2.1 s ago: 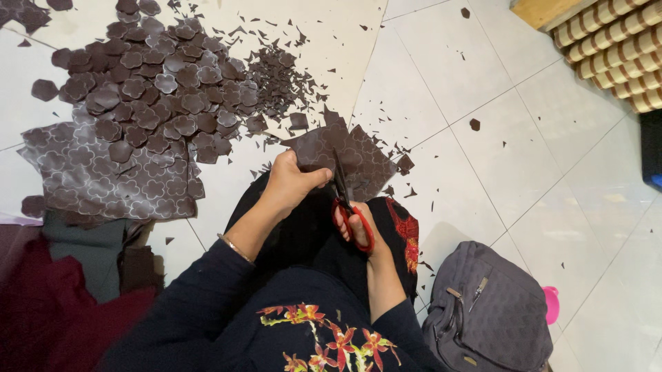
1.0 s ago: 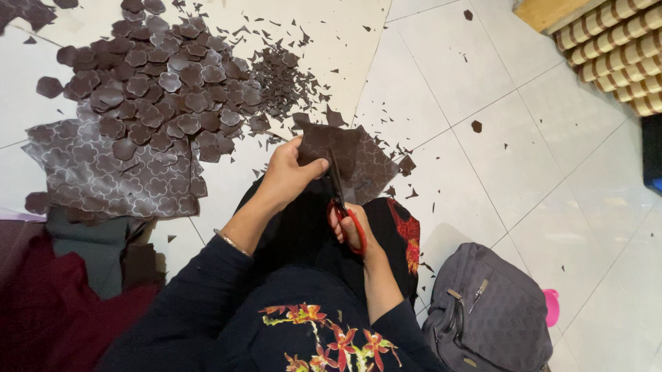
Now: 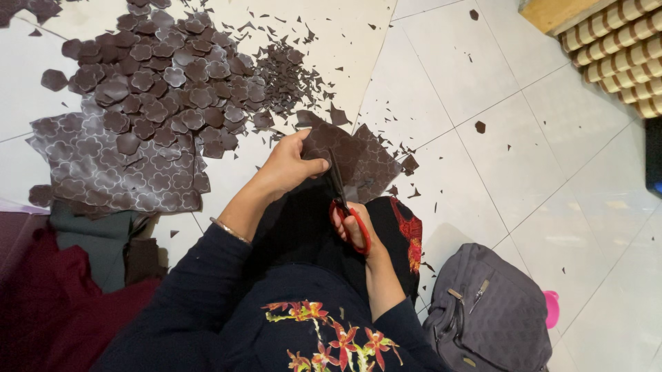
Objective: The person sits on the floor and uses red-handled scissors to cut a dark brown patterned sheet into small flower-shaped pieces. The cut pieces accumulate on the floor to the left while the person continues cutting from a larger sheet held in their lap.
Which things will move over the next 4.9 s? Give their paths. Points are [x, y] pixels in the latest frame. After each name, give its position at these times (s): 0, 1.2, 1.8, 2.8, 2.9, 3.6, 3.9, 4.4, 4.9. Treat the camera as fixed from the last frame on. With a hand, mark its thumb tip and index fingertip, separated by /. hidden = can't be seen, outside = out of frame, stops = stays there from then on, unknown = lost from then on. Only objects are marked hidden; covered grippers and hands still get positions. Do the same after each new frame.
red-handled scissors: [341, 203] [340, 201] [342, 201] [343, 201] [343, 198] [364, 217] [369, 223] [368, 226] [365, 221]
dark brown sheet section: [332, 153] [334, 148] [334, 149] [332, 148] [327, 143] [340, 150] [349, 159] [358, 180] [365, 174]
left hand: [328, 165]/[330, 147] [329, 159]/[335, 143] [330, 159]/[334, 144] [325, 160]/[337, 138] [321, 153]/[325, 125] [327, 158]/[332, 126] [333, 166]/[335, 143] [339, 187]/[357, 130] [349, 176]/[351, 129]
right hand: [352, 219]/[341, 225] [362, 217]/[338, 226] [361, 218]/[339, 226] [361, 216]/[345, 229] [363, 217]/[340, 227] [371, 244]/[355, 239] [377, 254]/[362, 245] [386, 260]/[353, 248] [387, 253]/[347, 247]

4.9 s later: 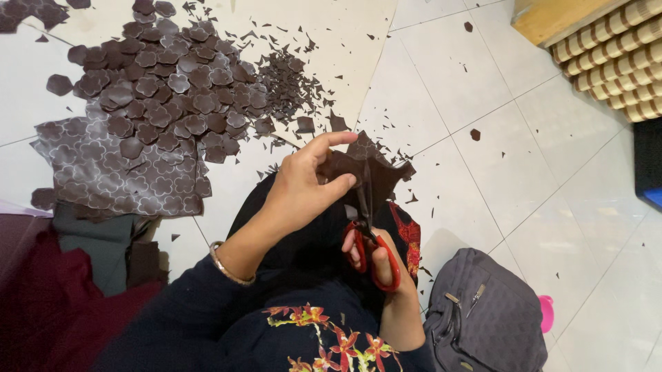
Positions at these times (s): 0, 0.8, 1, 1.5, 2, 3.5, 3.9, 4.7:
red-handled scissors: [365, 225] [359, 226] [359, 227] [358, 225] [356, 222] [365, 217] [367, 217] [381, 188]
dark brown sheet section: [366, 179] [362, 184] [363, 184] [360, 182] [357, 183] [354, 186] [349, 192] [241, 147]
small brown flower-shaped piece: hidden hidden hidden hidden hidden [329, 174] [327, 174] [341, 185]
left hand: [350, 181]/[352, 136] [347, 189]/[346, 128] [346, 190]/[345, 129] [342, 187]/[340, 130] [340, 184]/[334, 132] [333, 187]/[338, 124] [329, 185]/[338, 125] [340, 186]/[339, 170]
right hand: [387, 256]/[347, 251] [383, 257]/[341, 251] [383, 258]/[346, 256] [379, 255]/[342, 251] [375, 243]/[345, 250] [383, 239]/[368, 245] [384, 238]/[373, 247] [352, 196]/[352, 197]

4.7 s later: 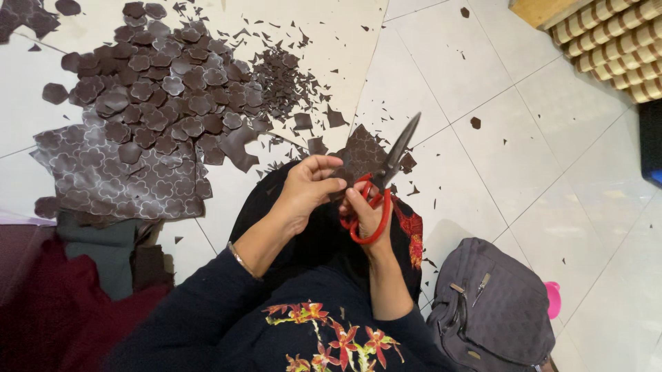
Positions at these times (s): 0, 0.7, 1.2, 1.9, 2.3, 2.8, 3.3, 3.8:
red-handled scissors: [381, 182] [374, 185] [355, 185] [332, 199] [330, 198] [331, 198] stops
small brown flower-shaped piece: [340, 181] [333, 187] [326, 171] [316, 164] [315, 164] [314, 163] [310, 164] [304, 164]
left hand: [340, 182]/[338, 166] [332, 179]/[329, 175] [325, 178]/[319, 166] [320, 166]/[311, 154] [321, 168]/[311, 157] [319, 168]/[312, 156] [316, 170]/[311, 156] [308, 171]/[307, 162]
right hand: [352, 191]/[352, 192] [349, 190]/[346, 190] [338, 194]/[331, 193] [340, 211]/[313, 209] [344, 210]/[318, 216] [346, 212]/[323, 221] [347, 211]/[329, 222] [346, 212]/[335, 226]

